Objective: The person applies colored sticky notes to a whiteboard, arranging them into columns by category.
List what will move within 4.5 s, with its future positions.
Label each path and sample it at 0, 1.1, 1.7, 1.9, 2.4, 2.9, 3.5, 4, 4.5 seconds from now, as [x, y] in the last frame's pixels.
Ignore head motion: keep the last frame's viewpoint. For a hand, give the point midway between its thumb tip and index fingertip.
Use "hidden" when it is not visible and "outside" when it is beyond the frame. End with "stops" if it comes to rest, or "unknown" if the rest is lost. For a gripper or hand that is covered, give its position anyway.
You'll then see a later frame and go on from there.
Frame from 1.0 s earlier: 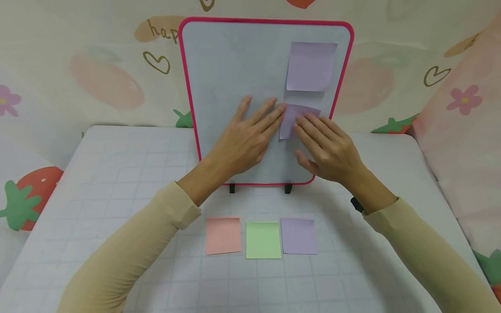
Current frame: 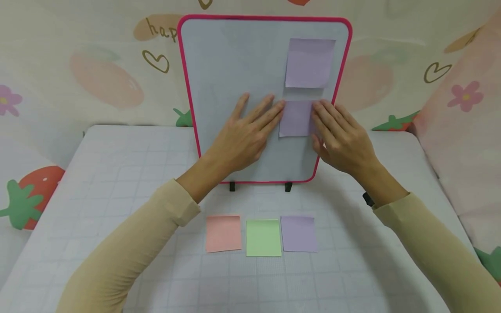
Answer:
left hand: [270, 126] [276, 125] [269, 125] [265, 126] [262, 145] [265, 192] [273, 233] [273, 241] unknown
right hand: [306, 125] [300, 126] [310, 126] [313, 128] [313, 154] [302, 203] [301, 231] stops

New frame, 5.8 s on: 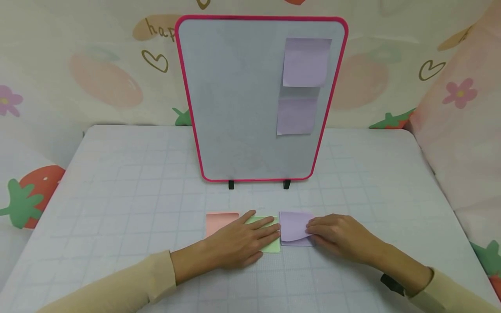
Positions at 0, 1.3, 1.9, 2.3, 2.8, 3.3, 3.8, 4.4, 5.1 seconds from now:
purple sticky note: [297, 227] [296, 218] [298, 207] [298, 191] [297, 165] [293, 156] stops
right hand: [303, 230] [305, 219] [307, 204] [304, 189] [305, 171] [300, 163] stops

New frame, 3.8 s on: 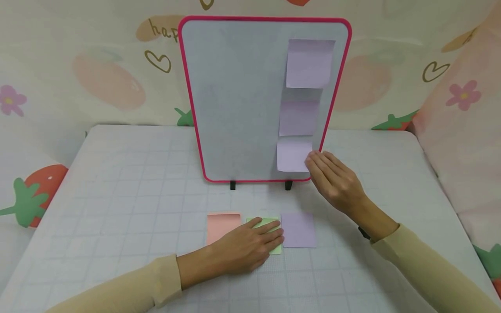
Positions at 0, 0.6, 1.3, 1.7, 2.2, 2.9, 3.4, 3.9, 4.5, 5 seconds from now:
left hand: [272, 239] [271, 239] [271, 239] [277, 215] [271, 165] [268, 160] stops
right hand: [302, 164] [299, 164] [301, 164] [302, 163] [300, 163] [300, 163] [280, 169] [282, 162] [302, 159] [306, 161]

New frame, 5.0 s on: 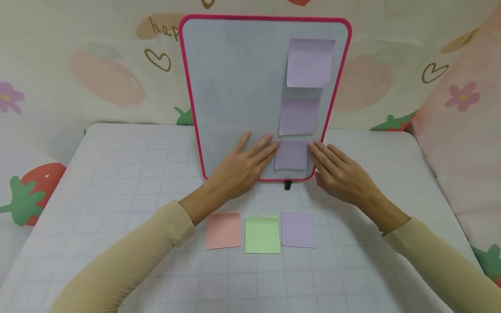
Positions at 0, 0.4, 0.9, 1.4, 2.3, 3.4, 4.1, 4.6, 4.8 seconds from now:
left hand: [264, 158] [260, 178] [248, 226] [242, 243] unknown
right hand: [306, 161] [292, 181] [272, 229] [267, 240] [266, 240] [270, 238] stops

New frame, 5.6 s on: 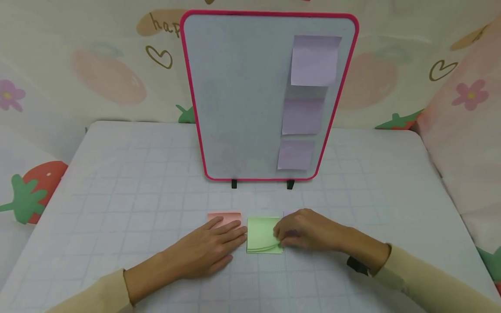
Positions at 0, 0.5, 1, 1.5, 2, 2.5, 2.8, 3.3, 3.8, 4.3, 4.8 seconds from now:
green sticky note: [264, 233] [264, 234] [263, 231] [264, 226] [264, 225] [264, 222] [263, 218] [263, 213] [261, 190] [262, 154] [261, 109]
right hand: [276, 238] [274, 239] [272, 233] [273, 228] [272, 225] [272, 217] [271, 210] [271, 204] [273, 185] [276, 158] [276, 118]

